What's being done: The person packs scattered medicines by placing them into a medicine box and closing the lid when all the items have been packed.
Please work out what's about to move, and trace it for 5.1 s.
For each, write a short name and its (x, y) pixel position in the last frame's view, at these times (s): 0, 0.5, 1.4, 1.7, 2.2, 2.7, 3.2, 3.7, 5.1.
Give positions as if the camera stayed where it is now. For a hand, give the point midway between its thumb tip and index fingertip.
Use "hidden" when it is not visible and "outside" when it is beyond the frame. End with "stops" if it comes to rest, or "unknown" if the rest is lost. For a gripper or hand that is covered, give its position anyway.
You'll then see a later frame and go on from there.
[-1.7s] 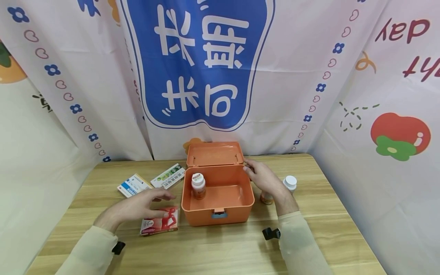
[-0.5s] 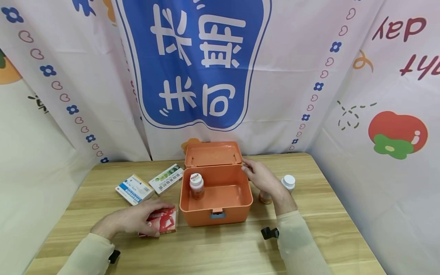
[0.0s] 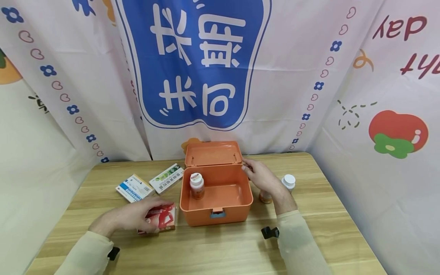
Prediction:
red medicine carton: (157, 218) (155, 209) (154, 194) (156, 189) (165, 182) (179, 180) (195, 182) (205, 185) (208, 197)
left hand: (161, 214) (158, 206) (157, 190) (161, 184) (168, 178) (182, 177) (197, 179) (207, 182) (211, 192)

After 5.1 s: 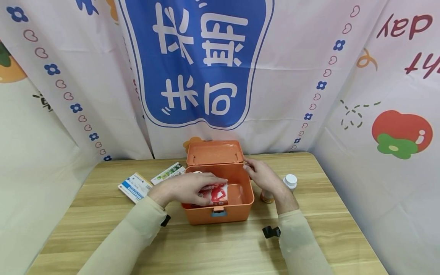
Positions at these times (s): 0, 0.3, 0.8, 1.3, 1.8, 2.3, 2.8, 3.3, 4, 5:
left hand: (213, 191) (213, 194) (209, 201) (208, 202) (209, 200) (210, 200) (212, 196) (209, 187) (197, 174) (171, 164)

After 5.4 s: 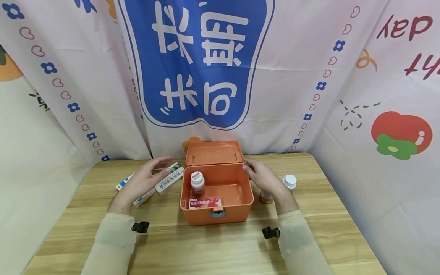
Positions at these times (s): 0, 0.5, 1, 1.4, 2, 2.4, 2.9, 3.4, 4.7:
green and white medicine carton: (168, 177) (168, 177) (168, 177) (168, 177) (169, 177) (168, 177) (167, 176) (165, 173) (162, 164)
left hand: (166, 164) (161, 166) (162, 169) (165, 172) (166, 176) (166, 176) (164, 175) (162, 172) (159, 163)
right hand: (236, 161) (236, 161) (236, 161) (236, 161) (236, 161) (236, 164) (236, 167) (235, 171) (236, 171)

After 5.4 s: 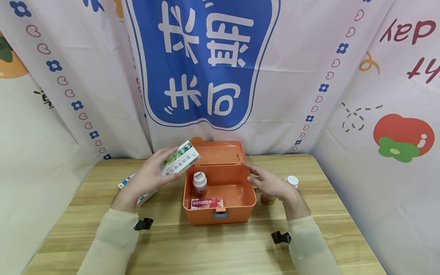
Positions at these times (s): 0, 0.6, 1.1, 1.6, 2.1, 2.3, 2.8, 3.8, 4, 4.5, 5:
green and white medicine carton: (179, 160) (193, 166) (204, 171) (213, 178) (218, 185) (219, 188) (220, 193) (212, 201) stops
left hand: (173, 161) (187, 167) (198, 171) (207, 177) (213, 186) (214, 190) (214, 196) (208, 203) (208, 203) (212, 195) (210, 189)

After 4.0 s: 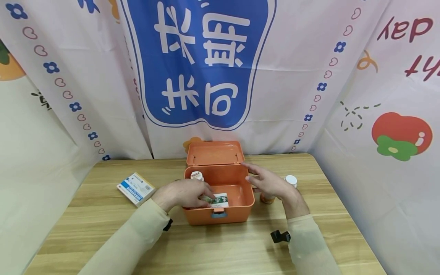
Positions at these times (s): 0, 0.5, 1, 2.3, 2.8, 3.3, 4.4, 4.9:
left hand: (206, 203) (210, 195) (208, 189) (221, 203) (220, 197) (211, 187) (175, 168) (158, 163)

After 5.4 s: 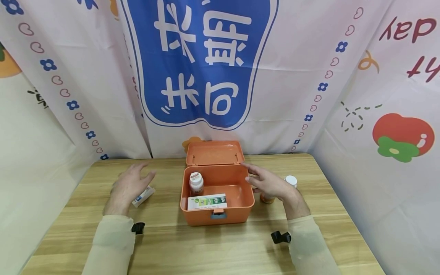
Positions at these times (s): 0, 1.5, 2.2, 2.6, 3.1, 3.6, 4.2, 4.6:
blue and white medicine carton: (137, 192) (140, 189) (150, 187) (153, 186) stops
left hand: (147, 166) (146, 182) (156, 187) (158, 189) (157, 178) (155, 179) (153, 183) (153, 183)

